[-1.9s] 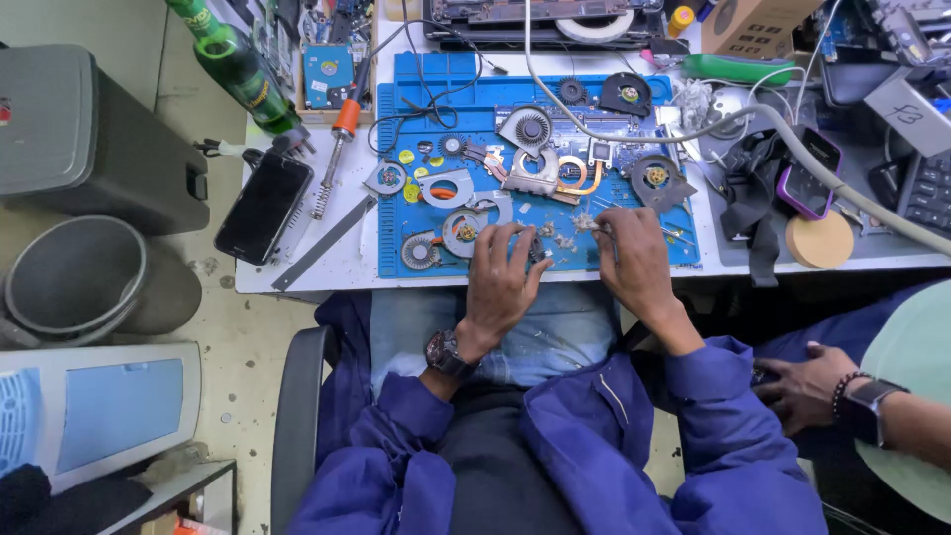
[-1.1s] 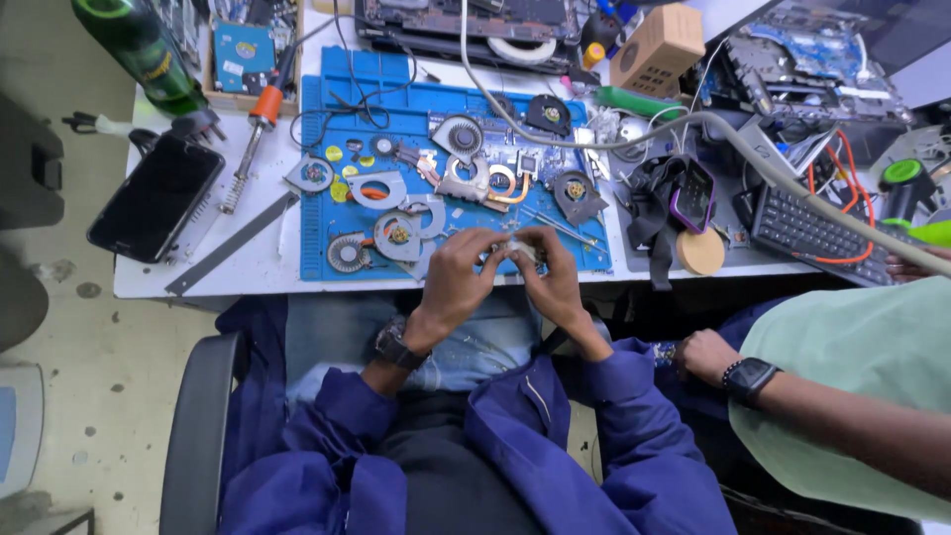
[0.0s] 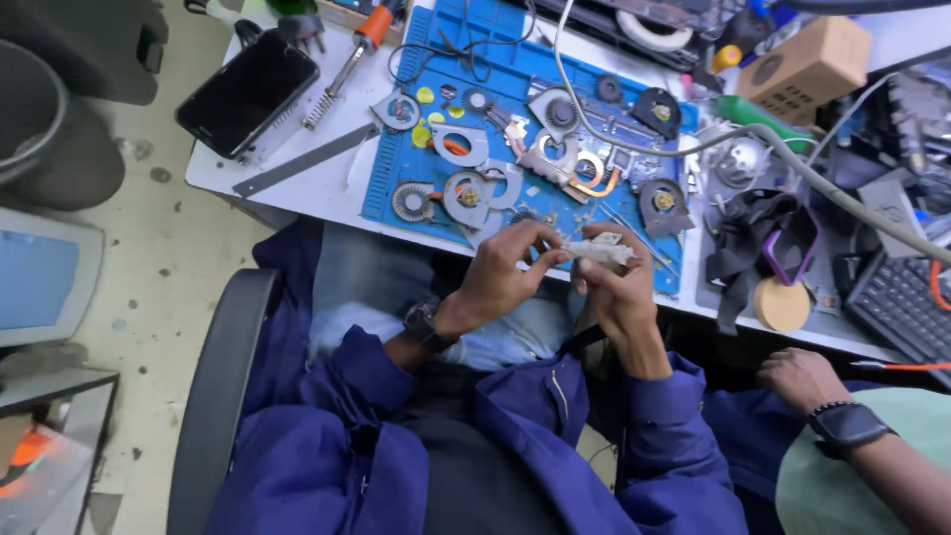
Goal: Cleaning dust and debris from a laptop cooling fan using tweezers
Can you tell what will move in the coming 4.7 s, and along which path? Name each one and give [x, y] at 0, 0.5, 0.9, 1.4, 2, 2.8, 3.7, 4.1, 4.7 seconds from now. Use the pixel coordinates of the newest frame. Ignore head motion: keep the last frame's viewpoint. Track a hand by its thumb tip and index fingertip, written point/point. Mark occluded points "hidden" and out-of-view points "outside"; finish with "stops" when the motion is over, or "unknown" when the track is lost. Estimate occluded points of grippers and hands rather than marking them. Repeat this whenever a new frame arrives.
crumpled white tissue wad: [600, 251] [582, 246] [598, 228] [553, 231] [570, 231] [558, 223] [559, 227] [560, 228] [560, 236]
left hand: [566, 253]/[561, 245] [556, 247]/[550, 234] [560, 235]/[561, 205] [556, 226]/[561, 203] [551, 237]/[554, 206] [559, 229]/[559, 212] [547, 225]/[553, 215] [543, 226]/[565, 220] [553, 235]/[564, 235]
right hand: [577, 263]/[588, 232] [563, 266]/[568, 235] [582, 237]/[588, 223] [546, 238]/[549, 223] [566, 234]/[561, 240] [566, 235]/[549, 228] [553, 237]/[552, 213] [564, 236]/[553, 219] [563, 243]/[554, 223]

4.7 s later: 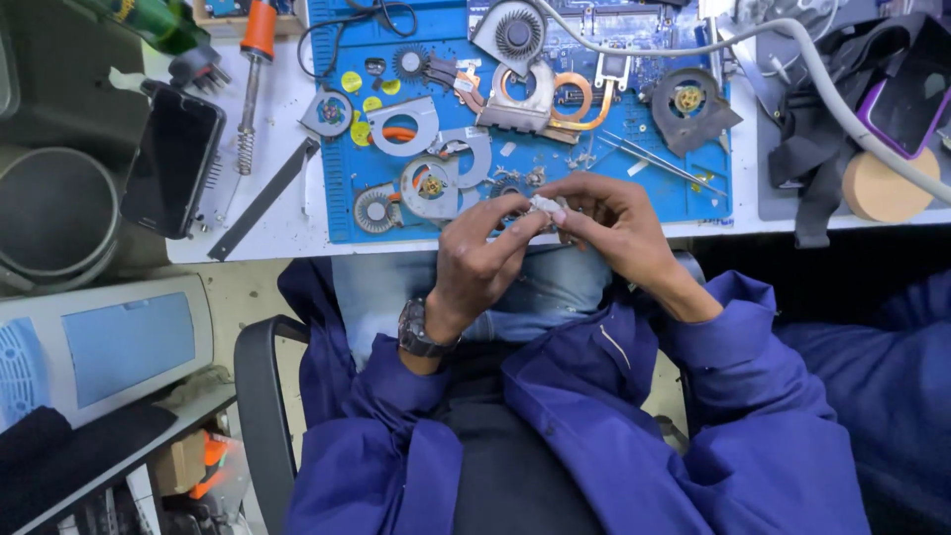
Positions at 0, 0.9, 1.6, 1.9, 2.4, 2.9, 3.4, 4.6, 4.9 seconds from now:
crumpled white tissue wad: [548, 210] [552, 211] [561, 211] [557, 214] [567, 215] [577, 204] [561, 214] [581, 178] [568, 179]
left hand: [533, 218]/[547, 213] [522, 207]/[526, 204] [535, 216]/[535, 191] [526, 213]/[532, 191] [523, 199]/[531, 188] [539, 208]/[544, 182] [530, 206]/[530, 196] [525, 205]/[503, 177] [525, 203]/[511, 177]
right hand: [559, 211]/[542, 191] [534, 222]/[530, 179] [545, 208]/[534, 206] [540, 213]/[534, 207] [548, 210]/[547, 198] [560, 200]/[561, 188] [540, 212]/[541, 193] [570, 174]/[571, 166] [568, 174]/[549, 154]

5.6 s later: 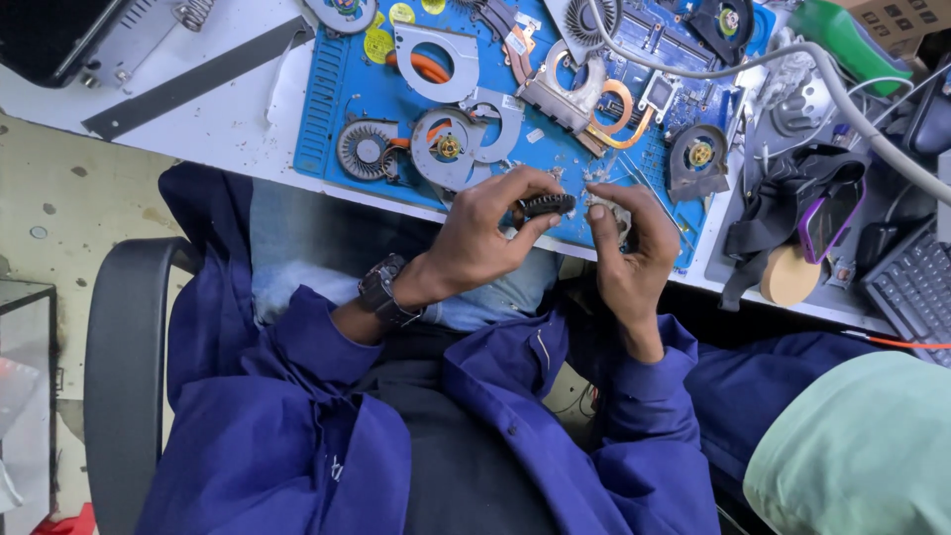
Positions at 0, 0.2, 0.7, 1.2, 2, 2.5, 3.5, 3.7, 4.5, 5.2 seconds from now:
crumpled white tissue wad: [612, 214] [606, 222] [625, 232] [610, 230] [600, 260] [603, 235] [588, 234] [577, 231] [601, 233] [592, 237]
small black fan impeller: [544, 205] [546, 210] [548, 218] [555, 217] [561, 217] [553, 210] [568, 203] stops
left hand: [558, 213]/[565, 186] [563, 211]/[574, 192] [560, 220]/[579, 212] [544, 204]/[569, 204] [542, 204]/[571, 200] [537, 205]/[565, 202] [564, 223]/[582, 160] [564, 228]/[577, 164] [573, 231]/[588, 171] [569, 227]/[574, 179]
right hand: [594, 200]/[591, 182] [583, 202]/[575, 191] [608, 218]/[600, 205] [591, 217]/[596, 193] [573, 224]/[570, 221] [581, 219]/[588, 205] [573, 222]/[578, 202] [573, 224]/[569, 212] [592, 219]/[586, 214] [570, 215]/[568, 212]

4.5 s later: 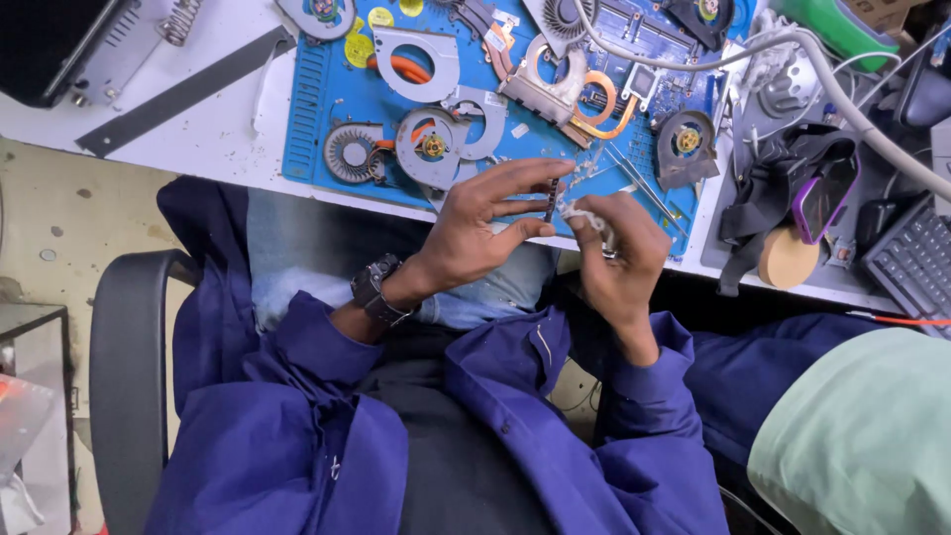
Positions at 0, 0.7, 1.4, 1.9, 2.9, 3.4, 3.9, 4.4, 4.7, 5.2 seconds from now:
crumpled white tissue wad: [587, 221] [578, 226] [586, 235] [593, 208] [553, 182] [618, 198] [581, 197] [589, 203] [637, 196] [630, 196]
small black fan impeller: [551, 199] [548, 196] [548, 199] [550, 199] [535, 180] [537, 187] stops
left hand: [559, 221]/[568, 160] [556, 218]/[556, 169] [551, 223]/[557, 168] [548, 223]/[559, 164] [537, 203]/[545, 135] [527, 199]/[551, 156] [542, 216]/[552, 152] [537, 211]/[554, 158] [536, 213]/[553, 144] [533, 201]/[552, 153]
right hand: [577, 208]/[571, 203] [555, 205]/[553, 202] [546, 216]/[551, 219] [568, 183]/[569, 181] [551, 177]/[549, 161] [592, 163]/[589, 157] [559, 171]/[559, 167] [556, 169]/[556, 177] [604, 161]/[599, 158] [552, 184]/[547, 174]

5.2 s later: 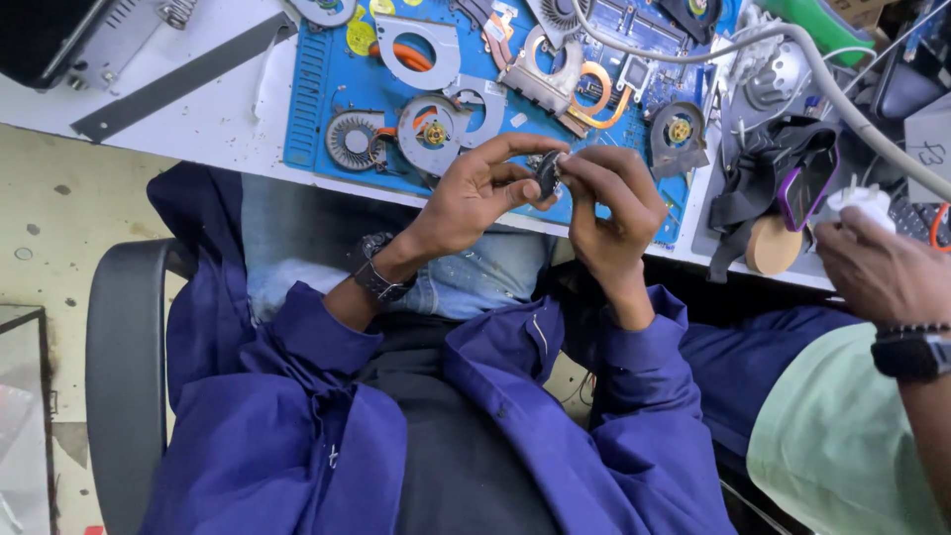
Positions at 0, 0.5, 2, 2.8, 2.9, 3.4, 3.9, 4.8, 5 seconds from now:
crumpled white tissue wad: [640, 176] [634, 176] [583, 173] [576, 212] [566, 196] [585, 192] [604, 187] [584, 190] [596, 195]
left hand: [544, 182]/[561, 135] [534, 176]/[564, 140] [534, 178]/[560, 128] [546, 199]/[553, 135] [545, 198]/[553, 138] [549, 200]/[559, 140] [551, 199]/[571, 149] [561, 215]/[558, 141] [563, 216]/[564, 143]
right hand: [563, 165]/[558, 154] [612, 138]/[607, 137] [571, 157]/[573, 145] [545, 181]/[544, 180] [551, 179]/[550, 183] [572, 165]/[567, 175] [582, 165]/[580, 157] [564, 176]/[563, 160] [567, 171]/[566, 169]

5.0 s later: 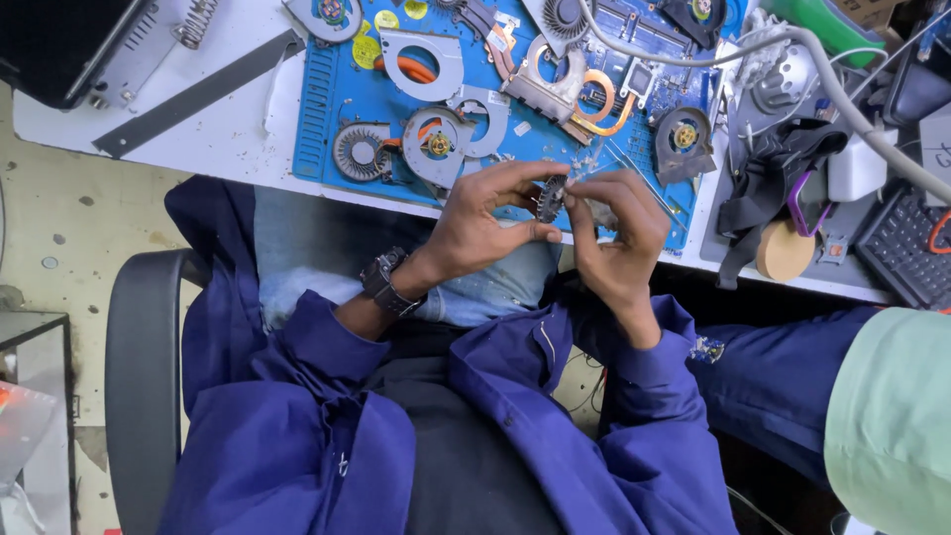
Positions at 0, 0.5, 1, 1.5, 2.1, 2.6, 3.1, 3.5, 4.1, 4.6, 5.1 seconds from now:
crumpled white tissue wad: [597, 213] [644, 184] [623, 190] [624, 206] stops
small black fan impeller: [551, 198] [547, 196] [543, 185] [535, 179] [522, 173] [507, 168] [491, 168] stops
metal tweezers: [648, 184] [648, 184] [648, 184] [645, 179] [688, 209] [579, 228] [619, 276] [611, 293] [499, 277] [490, 267] [481, 269]
left hand: [565, 232]/[566, 162] [564, 232]/[559, 161] [558, 209]/[554, 150] [549, 206]/[543, 154] [540, 204]/[526, 143] [534, 199]/[509, 134] [514, 197]/[493, 135] [516, 193]/[499, 133] [527, 199]/[501, 139] stops
right hand: [568, 188]/[567, 187] [625, 166]/[632, 155] [632, 193]/[621, 175] [669, 214]/[672, 199] [699, 234]/[702, 224] [587, 265]/[591, 268] [632, 290]/[653, 256] [614, 307]/[605, 303] [503, 282]/[485, 271] [500, 273]/[490, 260] [523, 262]/[525, 248]

